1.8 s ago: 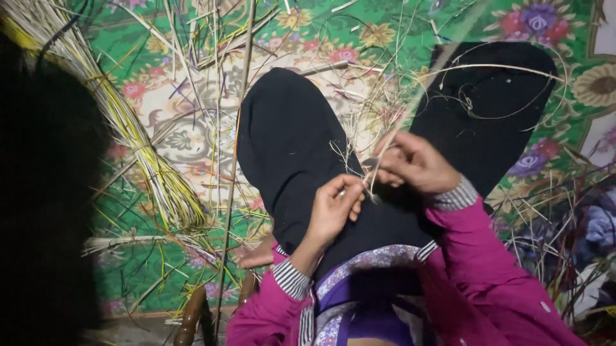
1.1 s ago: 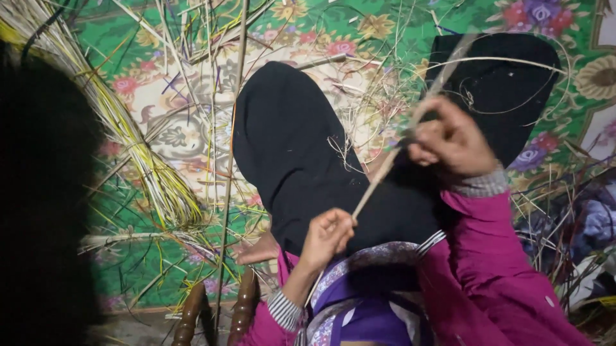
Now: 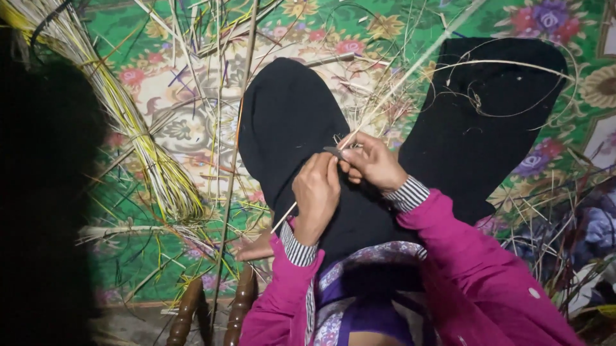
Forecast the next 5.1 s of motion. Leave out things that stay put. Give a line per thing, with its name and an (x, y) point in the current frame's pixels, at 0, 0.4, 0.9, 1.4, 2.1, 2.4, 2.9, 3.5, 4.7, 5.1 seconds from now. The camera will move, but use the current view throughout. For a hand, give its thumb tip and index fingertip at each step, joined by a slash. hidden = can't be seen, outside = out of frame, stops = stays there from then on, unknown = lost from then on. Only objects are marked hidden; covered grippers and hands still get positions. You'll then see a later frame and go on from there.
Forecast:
small knife with a curved dark handle: (337, 154) (356, 140) (343, 146) (389, 124) (363, 146) (363, 138) (364, 122) (365, 100) (344, 144) (320, 125)
thin pale bamboo strip: (375, 110) (370, 127) (371, 128) (337, 187) (295, 221) (267, 251) (296, 175) (309, 156) hidden hidden
long flat bamboo strip: hidden hidden hidden hidden hidden hidden (126, 149) (126, 149) (164, 113) (159, 144)
tied bundle of pale and yellow strips: (123, 115) (123, 115) (123, 115) (123, 115) (123, 115) (123, 115) (123, 115) (123, 115) (123, 115) (159, 99)
left hand: (336, 157)/(337, 162) (330, 183)/(334, 184) (332, 165)/(333, 158) (328, 198)/(336, 200) (345, 167)/(350, 168) (297, 192)/(303, 192) (308, 169)/(309, 170) (263, 195)/(263, 197) (160, 106)/(162, 111) (261, 116)/(263, 94)
right hand: (345, 152)/(340, 144) (367, 138)/(365, 127) (352, 150)/(357, 147) (397, 122)/(398, 112) (371, 146)/(374, 139) (498, 91)/(506, 76) (352, 132)/(357, 119) (368, 110)/(371, 100) (351, 149)/(337, 136) (307, 140)/(311, 90)

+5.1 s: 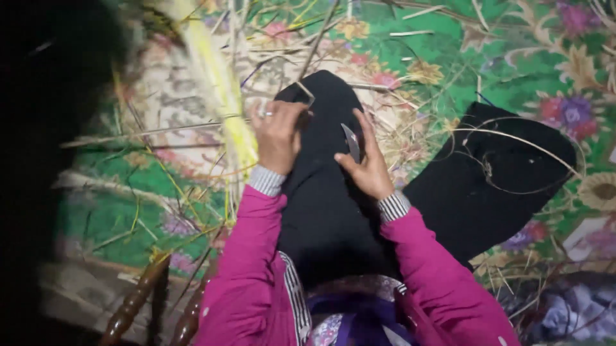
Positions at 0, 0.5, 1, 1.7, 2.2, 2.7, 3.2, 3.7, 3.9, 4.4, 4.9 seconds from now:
small knife with a curved dark handle: (352, 146) (343, 173) (396, 152) (349, 167) (422, 147) (402, 160) (442, 157) (420, 152) (437, 144) (467, 133) (460, 126)
long flat bamboo strip: (207, 125) (205, 162) (265, 143) (318, 131) (352, 127) (332, 148) (353, 145) (366, 136) (370, 141) (370, 145) (359, 144)
tied bundle of pale and yellow strips: (217, 82) (212, 107) (225, 106) (190, 107) (117, 142) (117, 142) (131, 131) (168, 118) stops
left hand: (296, 122)/(307, 103) (303, 154)/(278, 126) (272, 172)/(256, 141) (218, 187)/(219, 157) (244, 167)/(230, 137) (281, 155)/(278, 143) (174, 181)/(166, 168) (240, 163)/(233, 155) (219, 171)/(210, 161) (210, 181)/(199, 162) (197, 180)/(176, 170)
right hand: (335, 157)/(353, 112) (340, 139)/(336, 131) (438, 115)/(437, 97) (353, 113)/(344, 110) (466, 96)/(448, 100) (435, 112)/(419, 115) (512, 114)/(483, 114) (458, 109)/(442, 109) (487, 106)/(469, 104) (525, 97)/(509, 96) (509, 95)/(494, 94)

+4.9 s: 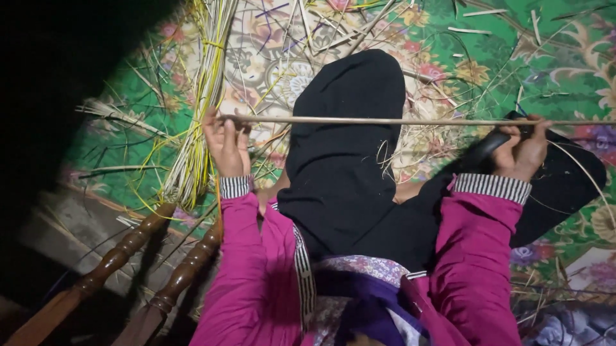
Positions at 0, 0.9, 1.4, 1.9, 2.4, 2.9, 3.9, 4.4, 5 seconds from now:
small knife with a curved dark handle: (493, 141) (455, 165) (431, 157) (413, 175) (407, 162) (401, 164) (415, 153) (414, 160) (410, 142)
long flat bamboo strip: (419, 122) (401, 116) (273, 103) (351, 86) (362, 106) (400, 118) (399, 114) (435, 134) (398, 110)
left hand: (231, 123)/(212, 107) (300, 107)/(308, 107) (216, 124)/(231, 109) (241, 104)/(255, 103) (262, 96)/(275, 99) (291, 102)/(304, 101) (339, 103)/(349, 99) (356, 88)/(365, 92) (330, 100)/(335, 94)
right hand: (551, 121)/(535, 118) (499, 121)/(532, 103) (450, 132)/(444, 115) (432, 132)/(413, 131) (418, 130)/(406, 132) (446, 122)/(419, 133) (461, 116)/(424, 128) (472, 129)/(436, 137) (445, 112)/(455, 104)

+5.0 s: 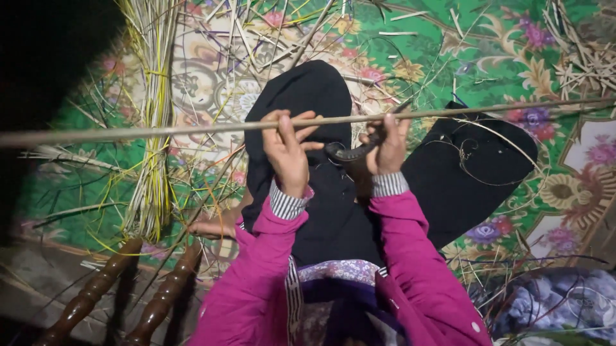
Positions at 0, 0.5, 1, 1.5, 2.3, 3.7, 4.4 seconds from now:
small knife with a curved dark handle: (366, 146) (369, 153) (373, 160) (348, 227) (375, 160) (371, 167) (401, 147)
long flat bamboo strip: (346, 119) (389, 115) (350, 132) (365, 221) (357, 134) (337, 49) (373, 60)
left hand: (278, 118)/(283, 112) (377, 116)/(381, 97) (275, 133)/(283, 128) (337, 128)/(351, 127) (337, 132)/(341, 126) (330, 138)/(333, 128) (334, 144)/(345, 130)
right hand: (391, 114)/(399, 105) (360, 124)/(380, 105) (407, 124)/(410, 114) (404, 195)/(403, 189) (396, 133)/(402, 127) (364, 175)/(369, 167) (397, 137)/(410, 123)

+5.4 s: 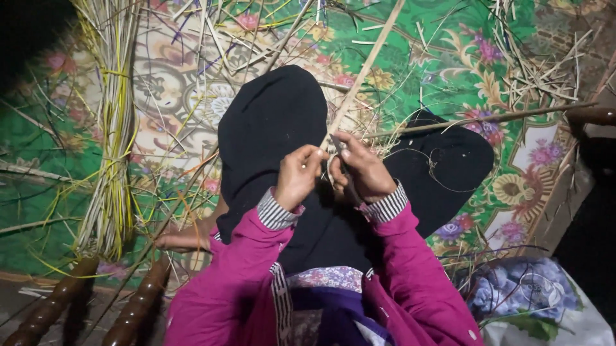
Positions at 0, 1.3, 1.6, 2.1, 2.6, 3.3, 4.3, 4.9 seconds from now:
small knife with a curved dark handle: (342, 159) (402, 135) (339, 153) (370, 172) (384, 157) (418, 165) (434, 138) (395, 142)
long flat bamboo strip: (364, 72) (222, 169) (207, 123) (329, 147) (316, 164) (353, 183) (404, 152) (408, 117)
left hand: (318, 152)/(326, 155) (226, 191)/(210, 219) (389, 196)/(419, 193) (369, 151)/(371, 129) (324, 171)/(328, 153) (342, 190)/(348, 183) (329, 209)/(335, 217) (338, 203)/(338, 221)
right hand: (345, 152)/(335, 132) (373, 139)/(388, 114) (319, 169)/(329, 129) (376, 133)/(373, 131) (426, 132)/(419, 121) (432, 132)/(428, 150) (433, 114)/(430, 129) (383, 129)/(385, 148)

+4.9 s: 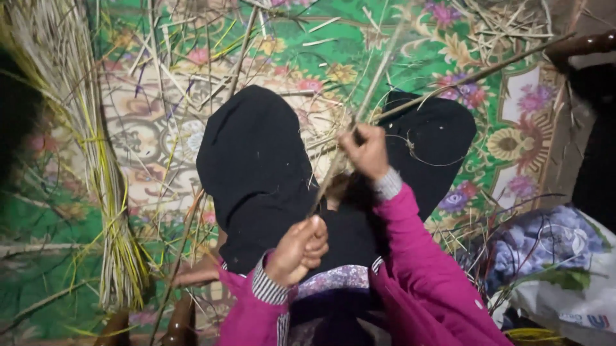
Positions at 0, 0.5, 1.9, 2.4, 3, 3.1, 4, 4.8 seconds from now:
small knife with a curved dark handle: (356, 142) (348, 154) (337, 193) (353, 216) (379, 254) (371, 243) (319, 166) (309, 177)
long flat bamboo strip: (360, 115) (356, 99) (295, 10) outside (336, 48) (337, 53) (376, 57) (343, 109)
left hand: (316, 217)/(319, 234) (316, 204)/(330, 216) (284, 171)/(292, 163) (285, 151)/(303, 149) (298, 158)/(310, 151) (299, 158)/(310, 151) (307, 170)/(309, 171) (282, 182)/(276, 165)
right hand: (341, 133)/(348, 150) (329, 148)/(344, 165) (327, 210)/(339, 180) (346, 249)/(348, 211) (365, 294)/(331, 273) (346, 243)/(323, 226) (322, 167)/(311, 150) (307, 156)/(304, 144)

